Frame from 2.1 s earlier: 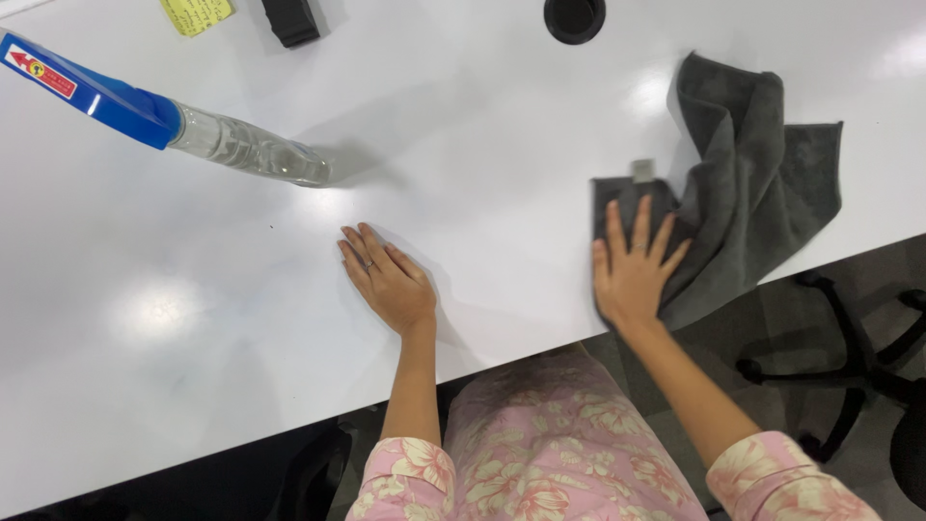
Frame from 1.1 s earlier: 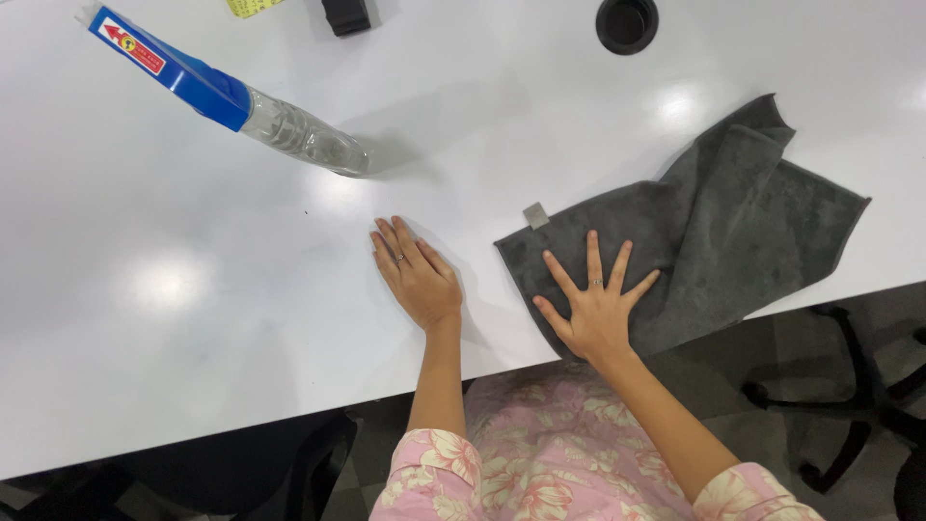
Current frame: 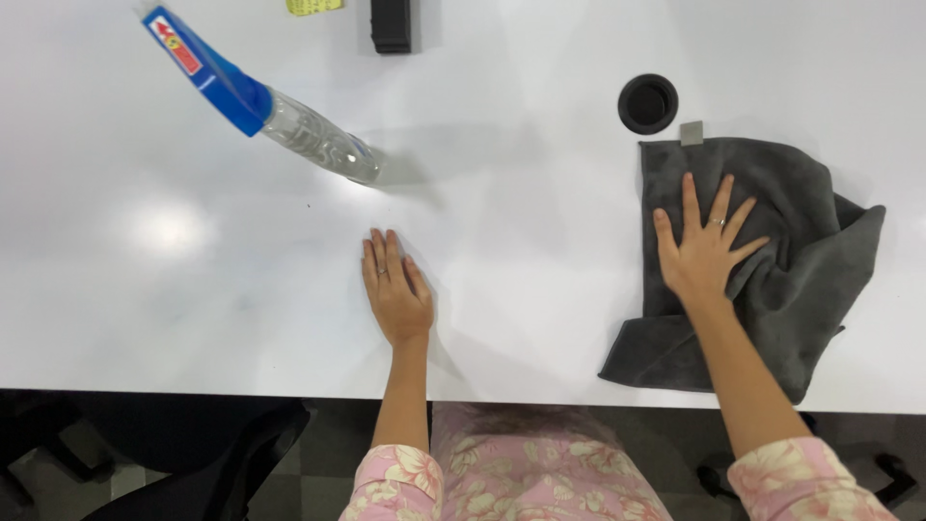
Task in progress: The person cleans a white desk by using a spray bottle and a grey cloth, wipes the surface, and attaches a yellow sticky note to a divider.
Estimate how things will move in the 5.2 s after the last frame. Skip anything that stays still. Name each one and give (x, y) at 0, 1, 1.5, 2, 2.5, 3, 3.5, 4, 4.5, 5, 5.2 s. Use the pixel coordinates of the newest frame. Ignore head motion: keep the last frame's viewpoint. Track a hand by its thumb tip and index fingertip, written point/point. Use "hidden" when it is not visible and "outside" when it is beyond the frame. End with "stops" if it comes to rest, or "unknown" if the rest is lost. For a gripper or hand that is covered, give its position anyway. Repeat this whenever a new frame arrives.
grey cleaning cloth: (752, 263) (681, 174) stops
yellow sticky note: (314, 6) (314, 6) (314, 6) outside outside hidden outside outside outside outside outside
black rectangular case: (391, 25) (391, 25) (391, 25) outside outside outside outside outside outside outside outside
left hand: (404, 260)/(391, 232) (360, 109)/(331, 97) (411, 13)/outside outside outside outside outside outside outside outside outside
right hand: (655, 216)/(686, 178) (519, 123)/(546, 84) (485, 30)/outside (498, 11)/outside (565, 23)/outside (649, 31)/outside (683, 75)/(703, 12) (709, 64)/(691, 39) (693, 31)/(695, 14) (629, 11)/outside (630, 11)/outside

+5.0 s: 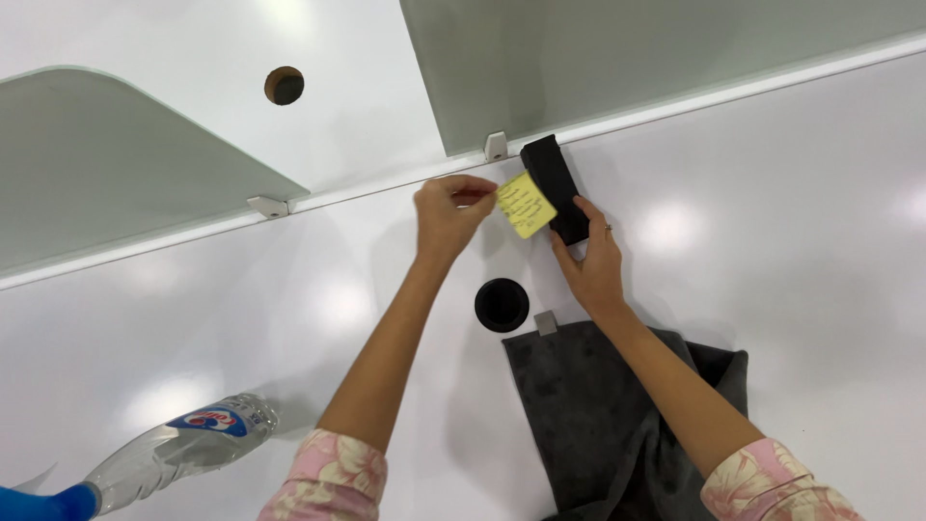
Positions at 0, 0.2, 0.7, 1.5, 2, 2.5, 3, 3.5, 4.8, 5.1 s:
yellow sticky note: (525, 205) (561, 187) (531, 192) (427, 132) (414, 107) (440, 153) (455, 164) (453, 114) (425, 155) (425, 155)
black rectangular case: (557, 190) (561, 184) (528, 217) (422, 133) (416, 118) (422, 113) stops
left hand: (491, 195)/(492, 184) (529, 174)/(528, 164) (499, 188)/(498, 179) (403, 148)/(396, 140) (404, 135)/(394, 132) (418, 136)/(400, 130) (449, 142)/(433, 138) (432, 86)/(432, 98) (429, 217)/(433, 207) (411, 427)/(401, 412)
right hand: (553, 235)/(580, 198) (555, 234)/(588, 197) (534, 259)/(561, 217) (471, 156)/(459, 132) (507, 148)/(447, 76) (468, 158)/(473, 113) (461, 141)/(480, 127) (460, 78)/(460, 74) (511, 190)/(498, 174) (613, 380)/(620, 344)

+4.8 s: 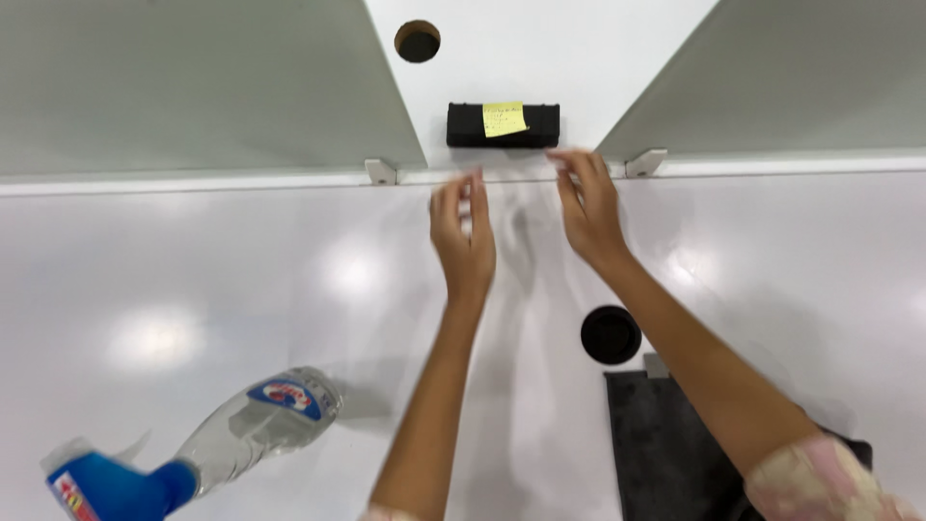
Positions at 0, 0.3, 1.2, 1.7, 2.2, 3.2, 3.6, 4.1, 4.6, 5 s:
grey cleaning cloth: (694, 456) (694, 456) (713, 503) (708, 494) (725, 468) (712, 490) (698, 459) (753, 457) stops
clear spray bottle with blue head: (210, 452) (210, 452) (210, 452) (210, 452) (210, 452) (210, 452) (210, 452) (210, 452) (531, 427) (674, 467)
left hand: (479, 188)/(481, 178) (420, 402)/(409, 386) outside outside outside outside outside (421, 461)/(415, 422) (436, 393)/(411, 366) (511, 383)/(453, 332)
right hand: (562, 175)/(551, 157) (626, 382)/(636, 348) (604, 408)/(599, 370) (607, 411)/(600, 377) (607, 403)/(605, 368) (563, 447)/(566, 396) (541, 403)/(553, 353) (376, 361)/(387, 255) (521, 385)/(525, 331) (633, 416)/(659, 345)

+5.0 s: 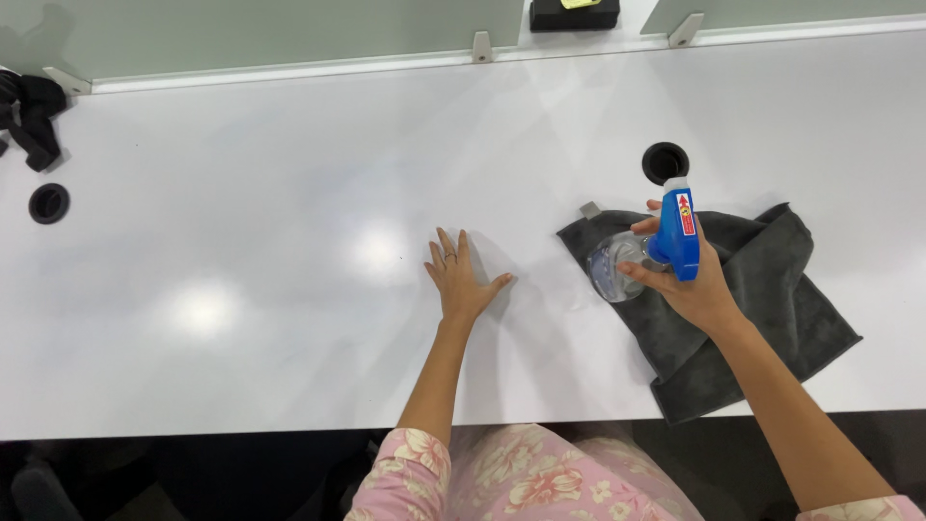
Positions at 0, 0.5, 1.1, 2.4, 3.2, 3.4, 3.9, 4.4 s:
grey cleaning cloth: (716, 307) (716, 307) (745, 311) (741, 418) stops
clear spray bottle with blue head: (648, 253) (678, 271) (732, 300) (552, 195) (561, 260) (569, 292) (597, 382) (583, 429)
left hand: (512, 279)/(460, 231) (497, 268)/(457, 239) (642, 265)/(644, 225) (361, 235)/(339, 220) (373, 220)/(349, 205) (376, 220)/(351, 204) (380, 224)/(353, 208) (385, 246)/(374, 227)
right hand: (620, 269)/(648, 207) (653, 260)/(680, 226) (701, 280)/(715, 255) (537, 172)/(544, 165) (543, 236)/(550, 228) (553, 268)/(559, 258) (566, 358)/(570, 339) (551, 407)/(548, 381)

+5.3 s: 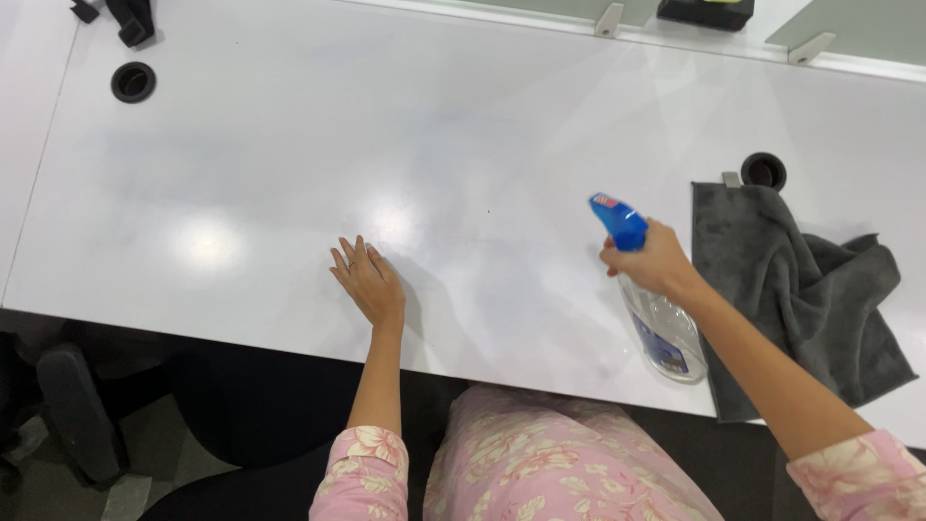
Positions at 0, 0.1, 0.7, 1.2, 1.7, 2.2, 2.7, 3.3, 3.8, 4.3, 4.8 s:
grey cleaning cloth: (796, 304) (796, 304) (796, 304) (796, 304) (796, 304) (796, 304) (796, 304) (796, 304) (796, 304) (794, 262) (780, 207)
clear spray bottle with blue head: (650, 292) (653, 275) (675, 206) (640, 294) (591, 320) (500, 241) (376, 213) (297, 223) (330, 212) stops
left hand: (372, 251)/(361, 239) (371, 252)/(362, 241) (367, 258)/(359, 249) (366, 259)/(357, 248) (381, 257)/(355, 238) (519, 287)/(484, 193) (407, 218)/(373, 203) (327, 211)/(260, 210) (452, 255)/(393, 255) (461, 138)/(453, 116) (470, 90)/(461, 65)
right hand: (604, 254)/(611, 246) (610, 234)/(610, 224) (652, 151)/(657, 147) (588, 277)/(583, 256) (544, 313)/(537, 291) (472, 234)/(469, 204) (472, 244)/(482, 185) (588, 218)/(595, 192) (669, 230)/(672, 208) (699, 224)/(701, 193) (640, 210)/(625, 185)

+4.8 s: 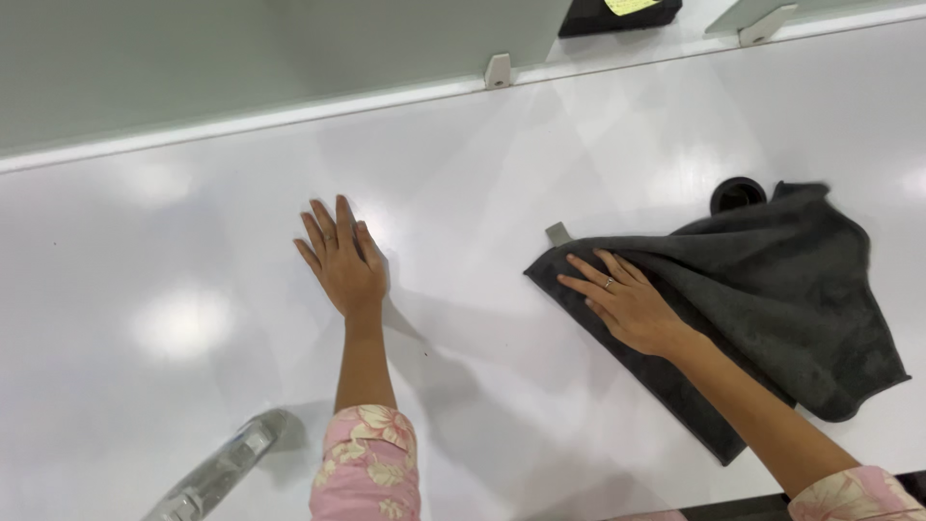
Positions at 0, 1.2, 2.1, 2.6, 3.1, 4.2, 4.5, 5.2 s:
grey cleaning cloth: (738, 311) (694, 199) (646, 236) (650, 234) (657, 215) (614, 228) (589, 205) (640, 193)
right hand: (586, 300)/(562, 273) (607, 106)/(616, 68) (666, 130)/(663, 118) (714, 135)/(723, 137) (530, 177)/(526, 139) (494, 233)/(493, 192) (465, 163)/(461, 126) (598, 108)/(607, 68)

